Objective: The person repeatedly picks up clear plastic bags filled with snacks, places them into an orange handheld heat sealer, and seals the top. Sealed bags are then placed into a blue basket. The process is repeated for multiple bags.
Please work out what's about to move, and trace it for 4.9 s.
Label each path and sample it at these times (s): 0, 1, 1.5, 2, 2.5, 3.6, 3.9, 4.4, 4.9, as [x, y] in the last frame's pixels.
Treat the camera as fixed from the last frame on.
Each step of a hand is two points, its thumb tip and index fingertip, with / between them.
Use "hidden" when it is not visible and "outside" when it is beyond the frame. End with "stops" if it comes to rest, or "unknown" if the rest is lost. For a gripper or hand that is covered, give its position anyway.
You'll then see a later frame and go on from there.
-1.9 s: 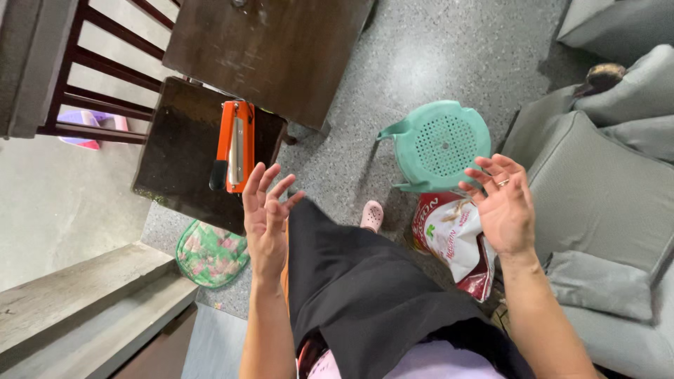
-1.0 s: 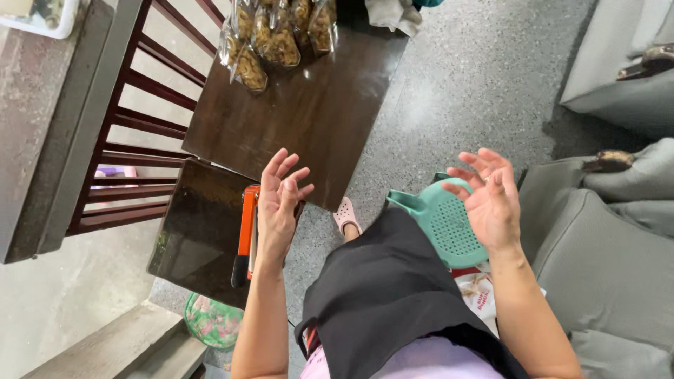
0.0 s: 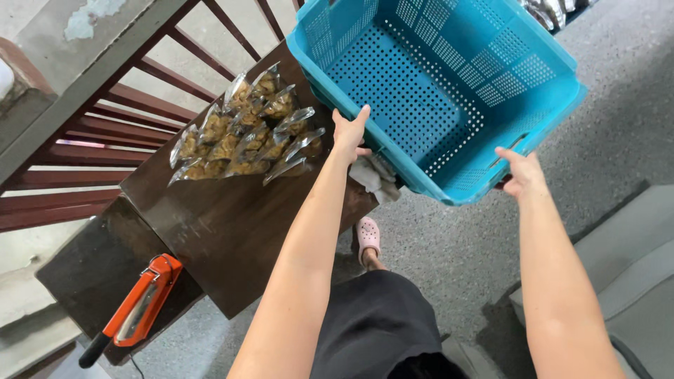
blue plastic basket: [432, 89] [287, 153] outside outside outside [206, 367] [197, 360] stops
left hand: [370, 109]/[339, 108] [222, 263]/[195, 231] outside outside outside [250, 347]/[253, 342] [235, 331]/[243, 318] [155, 353]/[165, 330] [136, 330]/[149, 304]
right hand: [498, 154]/[508, 137] [573, 131]/[563, 87] [228, 362]/[201, 332] outside/[182, 367] [223, 329]/[215, 323] [210, 302]/[193, 302] [210, 319]/[201, 314] [155, 307]/[164, 293] [181, 243]/[186, 223]

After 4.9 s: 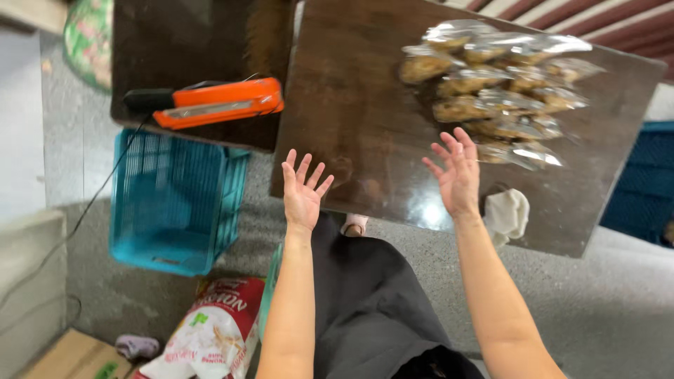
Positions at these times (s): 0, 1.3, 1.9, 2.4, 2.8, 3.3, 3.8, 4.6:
clear snack bag: [511, 154] [473, 124] [426, 135] [349, 159] [359, 156] [372, 158] [357, 145] [277, 188]
left hand: [283, 168]/[293, 152] [305, 114]/[315, 108] [341, 145]/[337, 129] [334, 156]/[337, 150] [306, 178]/[304, 165] [286, 245]/[281, 239] [247, 260]/[245, 259] [267, 203]/[270, 186]
right hand: [461, 149]/[458, 133] [486, 121]/[484, 116] [445, 131]/[439, 130] [365, 163]/[358, 155] [372, 172]/[390, 145] [355, 170]/[383, 153] [345, 162]/[368, 149] [276, 192]/[282, 181]

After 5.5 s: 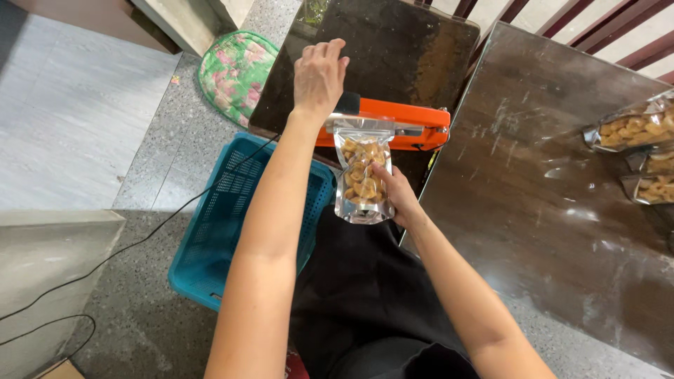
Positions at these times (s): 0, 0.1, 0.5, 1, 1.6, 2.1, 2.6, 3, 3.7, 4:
orange heat sealer: [384, 122] [388, 120] [394, 119] [395, 116] [393, 116] [392, 122] [392, 121] [392, 121] [384, 107] [366, 108]
clear snack bag: [364, 172] [363, 172] [362, 167] [365, 165] [363, 166] [360, 170] [360, 170] [360, 169] [355, 178] [354, 201]
left hand: [346, 58]/[342, 41] [351, 57]/[345, 42] [344, 65]/[338, 59] [335, 64]/[333, 63] [333, 64]/[333, 67] [335, 70]/[335, 73] [334, 70]/[334, 73] [333, 71]/[333, 73] [336, 49]/[335, 43] [332, 144]/[328, 131]
right hand: [376, 163]/[369, 165] [376, 163]/[370, 164] [375, 153]/[368, 156] [378, 153]/[372, 155] [375, 156]/[372, 158] [372, 160]/[368, 162] [372, 159]/[368, 162] [372, 159]/[368, 162] [365, 173]/[363, 170] [365, 202]/[365, 187]

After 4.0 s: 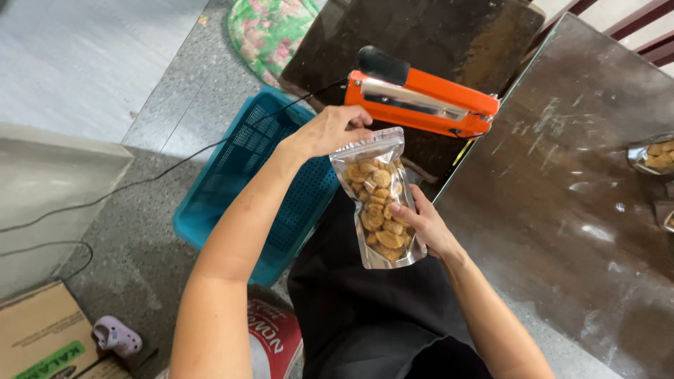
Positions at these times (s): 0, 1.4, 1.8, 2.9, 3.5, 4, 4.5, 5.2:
orange heat sealer: [421, 101] [421, 101] [421, 101] [421, 101] [421, 101] [421, 101] [421, 101] [462, 126]
clear snack bag: [379, 200] [281, 228] [292, 241] hidden hidden hidden hidden hidden
clear snack bag: [667, 216] hidden hidden outside outside [567, 262] [446, 201] [438, 171]
left hand: [372, 135]/[368, 120] [270, 230]/[274, 225] [284, 247]/[282, 236] [595, 247]/[598, 227] outside [521, 176]/[513, 173] [445, 40]/[445, 36] [434, 52]/[421, 63]
right hand: [392, 204]/[391, 188] [437, 201]/[447, 172] [474, 202]/[486, 182] outside outside [550, 252]/[550, 196] [452, 187]/[435, 184] [447, 159]/[434, 163]

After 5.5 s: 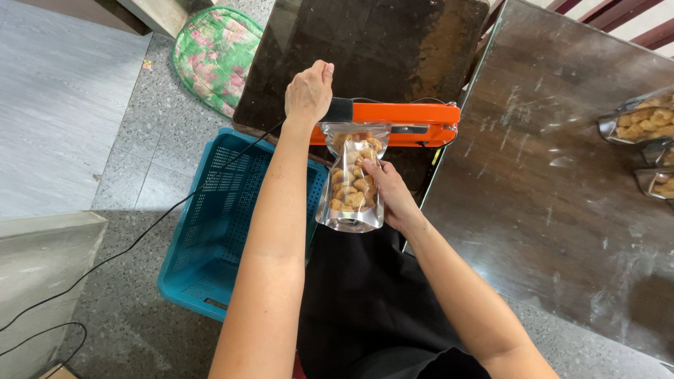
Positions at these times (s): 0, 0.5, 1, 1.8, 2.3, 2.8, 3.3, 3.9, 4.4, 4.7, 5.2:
orange heat sealer: [381, 122] [382, 121] [383, 120] [386, 123] [387, 124] [378, 117] [362, 132] stops
clear snack bag: [353, 177] [355, 177] [355, 178] [356, 179] [356, 180] [345, 182] [295, 232] [225, 249] [272, 272] [267, 287] hidden
left hand: [330, 64]/[326, 72] [328, 63]/[325, 71] [327, 65]/[328, 70] [329, 70]/[330, 78] [329, 72]/[331, 78] [330, 56]/[328, 48] [255, 185]/[256, 182] [192, 246]/[203, 233] [269, 263]/[270, 247] [287, 270]/[283, 251] [403, 198]/[404, 173]
right hand: [369, 159]/[363, 162] [369, 158]/[364, 160] [370, 163]/[366, 162] [371, 165]/[363, 163] [372, 167]/[364, 166] [357, 172]/[351, 170] [302, 231]/[303, 206] [243, 254]/[231, 221] [333, 218]/[331, 189] [367, 205]/[369, 180] [429, 199]/[433, 174]

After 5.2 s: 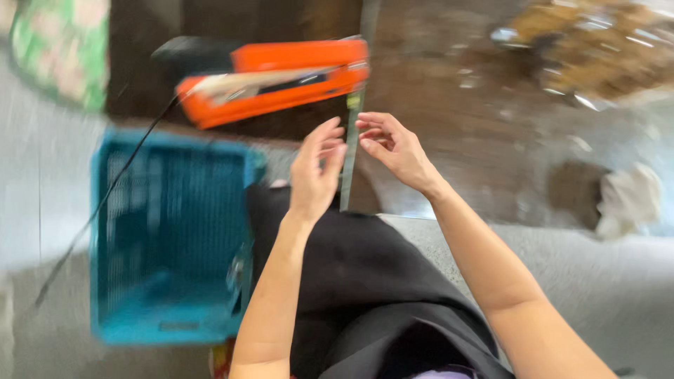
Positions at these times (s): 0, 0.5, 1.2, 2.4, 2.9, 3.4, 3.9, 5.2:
clear snack bag: hidden [583, 36] [529, 84] [463, 109] [457, 135] stops
clear snack bag: [528, 4] [528, 4] [528, 4] hidden [577, 17] [614, 24] outside outside
clear snack bag: hidden hidden hidden hidden outside outside [510, 4] outside
clear snack bag: hidden hidden outside outside outside outside outside [579, 93]
left hand: [341, 150]/[332, 123] [591, 65]/[613, 18] [536, 89]/[547, 29] [494, 152]/[495, 80] [478, 44]/outside [488, 24]/outside [482, 19]/outside [488, 97]/[494, 60]
right hand: [368, 143]/[364, 116] [662, 28]/outside [569, 73]/[571, 70] unknown

